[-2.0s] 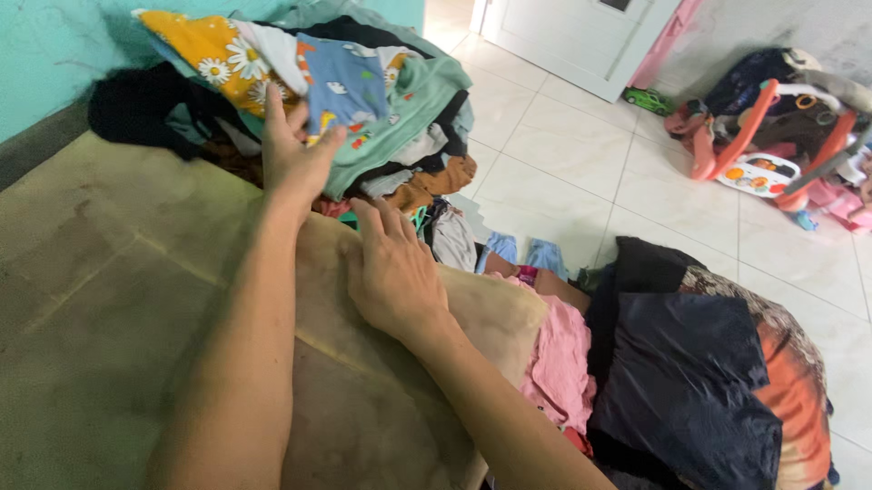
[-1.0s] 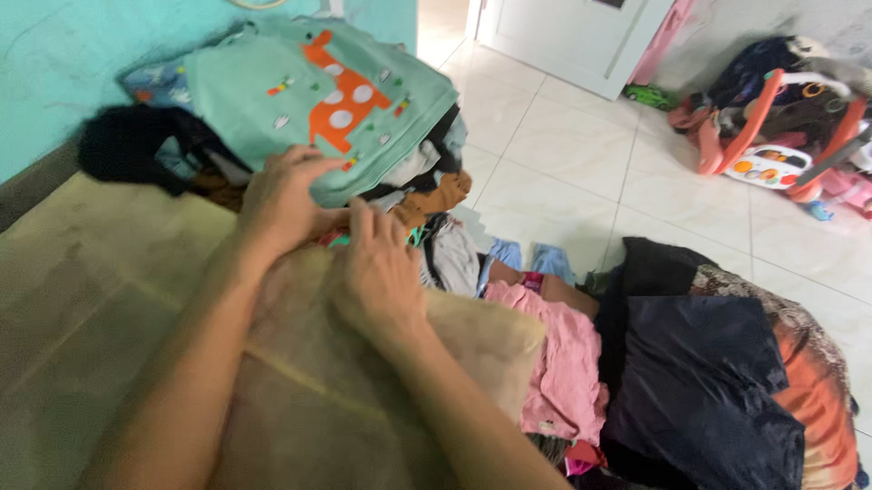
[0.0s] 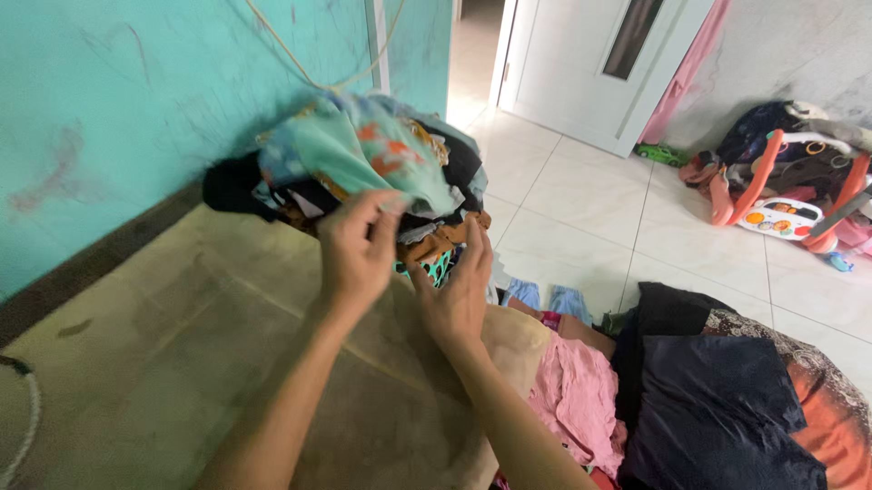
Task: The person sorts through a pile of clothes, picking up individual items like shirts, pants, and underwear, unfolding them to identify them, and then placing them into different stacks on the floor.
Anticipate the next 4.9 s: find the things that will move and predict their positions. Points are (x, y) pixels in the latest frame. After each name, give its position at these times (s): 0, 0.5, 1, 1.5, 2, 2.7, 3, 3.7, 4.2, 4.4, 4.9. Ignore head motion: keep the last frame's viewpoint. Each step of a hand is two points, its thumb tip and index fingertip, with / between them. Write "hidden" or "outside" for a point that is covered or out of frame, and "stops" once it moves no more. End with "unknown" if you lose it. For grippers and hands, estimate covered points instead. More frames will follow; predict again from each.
mint green giraffe shirt: (365, 152) (634, 334) outside (698, 419) (601, 430) (590, 424) stops
yellow daisy-print pants: (384, 153) (384, 153) (384, 153) (384, 153) (384, 153) (384, 153) (384, 153) (384, 153) (384, 153) (392, 153) (403, 151)
left hand: (391, 202)/(391, 193) (715, 359)/(707, 335) outside/(871, 272) (587, 305)/(582, 304) (530, 418)/(525, 410) (611, 392)/(615, 367) (474, 303)/(465, 289) (398, 212)/(385, 187) (397, 196)/(399, 184) (398, 189)/(400, 178) (436, 215)/(436, 206)
right hand: (414, 267)/(473, 218) (654, 366)/(650, 315) outside (816, 419)/(798, 391) outside/(643, 469) (608, 440)/(612, 405) (503, 398)/(514, 343) (408, 250)/(424, 215) (406, 239)/(421, 204) (405, 238)/(420, 203) (434, 229)/(471, 187)

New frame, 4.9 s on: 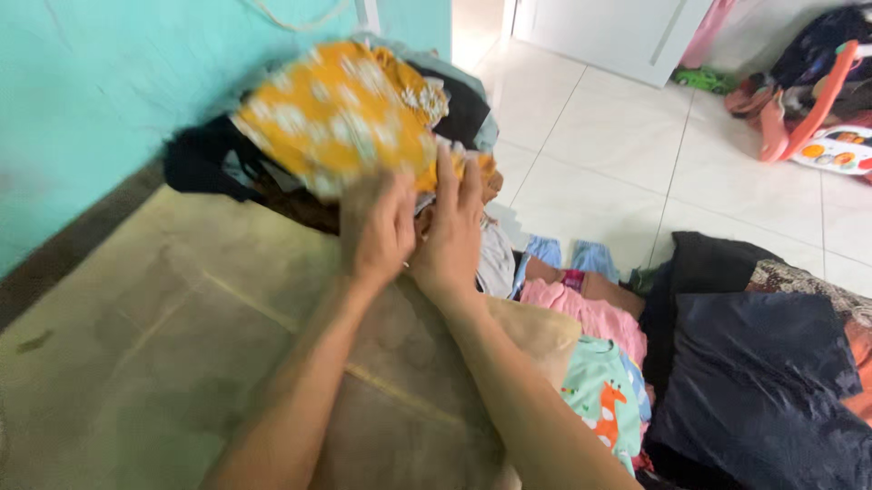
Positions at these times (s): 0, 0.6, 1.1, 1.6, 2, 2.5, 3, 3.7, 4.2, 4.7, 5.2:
yellow daisy-print pants: (341, 116) (656, 424) hidden outside outside hidden outside (650, 334) (582, 398) stops
left hand: (412, 191)/(411, 179) (489, 315)/(489, 253) (632, 368)/(632, 366) outside outside outside/(857, 371) (723, 316)/(709, 296) (595, 321)/(593, 302) (580, 389)/(580, 374) (547, 262)/(560, 236) (354, 194)/(346, 176)
right hand: (414, 206)/(455, 153) (643, 380)/(662, 347) unknown

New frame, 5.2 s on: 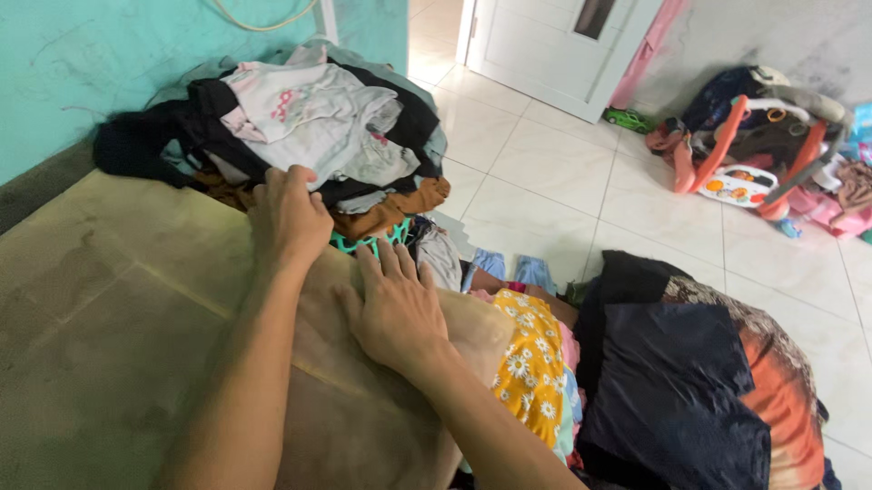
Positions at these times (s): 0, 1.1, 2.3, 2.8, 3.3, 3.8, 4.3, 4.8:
small white shirt with pink print: (311, 116) (318, 163) (672, 444) (651, 460) (562, 368) (540, 441) stops
left hand: (317, 196)/(310, 178) (331, 206)/(329, 204) (607, 417)/(595, 406) (584, 333)/(559, 331) (479, 367)/(479, 367) (565, 320)/(561, 317) (398, 222)/(389, 201) (391, 201)/(383, 177)
right hand: (340, 290)/(365, 243) (347, 270)/(392, 209) (759, 456)/(757, 428) (726, 400)/(707, 384) (606, 433)/(594, 426) (570, 356)/(570, 329) (383, 342)/(405, 285) (383, 322)/(399, 292)

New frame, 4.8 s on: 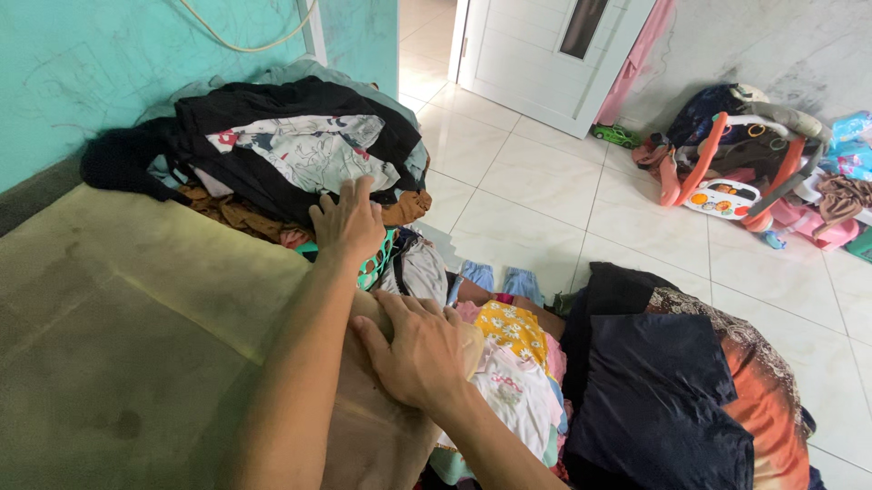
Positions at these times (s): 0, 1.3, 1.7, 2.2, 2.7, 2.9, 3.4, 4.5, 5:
gray dinosaur-print pants: (313, 152) (306, 135) hidden (696, 396) (735, 398) (714, 446) (624, 483) outside outside
left hand: (376, 207)/(368, 184) (335, 152)/(324, 132) unknown
right hand: (361, 323)/(379, 293) (365, 329)/(395, 293) (463, 363)/(528, 309) (586, 318)/(559, 295) outside/(853, 294) outside outside/(633, 440) (837, 482)/(818, 457) outside

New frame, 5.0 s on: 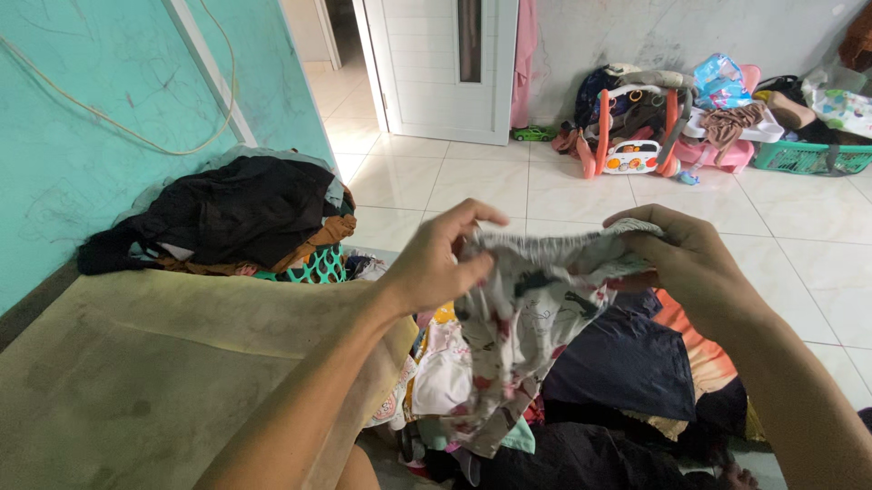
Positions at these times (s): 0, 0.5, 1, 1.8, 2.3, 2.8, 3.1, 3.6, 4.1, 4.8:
gray dinosaur-print pants: (525, 320) (549, 371) (521, 319) (556, 289) (531, 287) (499, 207) (522, 205) (505, 185) (469, 221) (458, 342)
left hand: (487, 260)/(497, 230) (545, 345)/(542, 322) (442, 229)/(462, 219) (438, 209)/(447, 213) (467, 199)/(450, 207) (444, 181)/(437, 178) (453, 160)/(444, 156) (437, 128)/(443, 134) (431, 233)/(432, 224) (422, 403)/(422, 400)
right hand: (627, 238)/(609, 231) (573, 264)/(559, 242) (625, 260)/(633, 243) (676, 250)/(670, 237) (606, 192)/(592, 189) (577, 189)/(559, 176) (588, 160)/(581, 146) (563, 132)/(553, 123) (514, 241)/(508, 239) (503, 396)/(499, 394)

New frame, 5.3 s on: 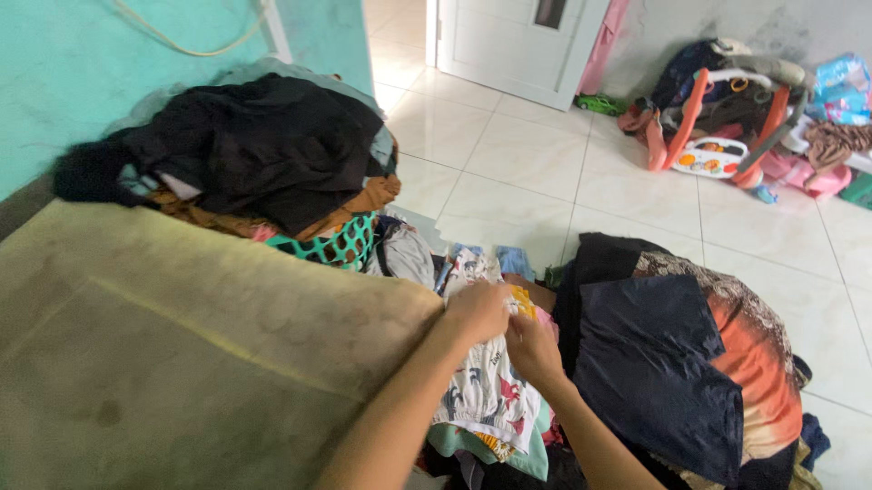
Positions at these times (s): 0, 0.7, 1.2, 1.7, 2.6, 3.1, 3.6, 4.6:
black shorts: (279, 147) (279, 147) (262, 150) (413, 271) (779, 450) (720, 408) outside (725, 342)
left hand: (498, 311)/(498, 304) (259, 181)/(206, 142) (269, 182)/(248, 187) (457, 317)/(442, 281) (810, 434)/(787, 403) (764, 372)/(725, 362) (750, 452)/(715, 429) (585, 353)/(571, 340)
right hand: (505, 325)/(506, 323) (309, 290)/(325, 267) (308, 291)/(328, 264) (453, 288)/(456, 263) (812, 399)/(801, 366) (842, 449)/(839, 423) outside (586, 302)/(587, 291)

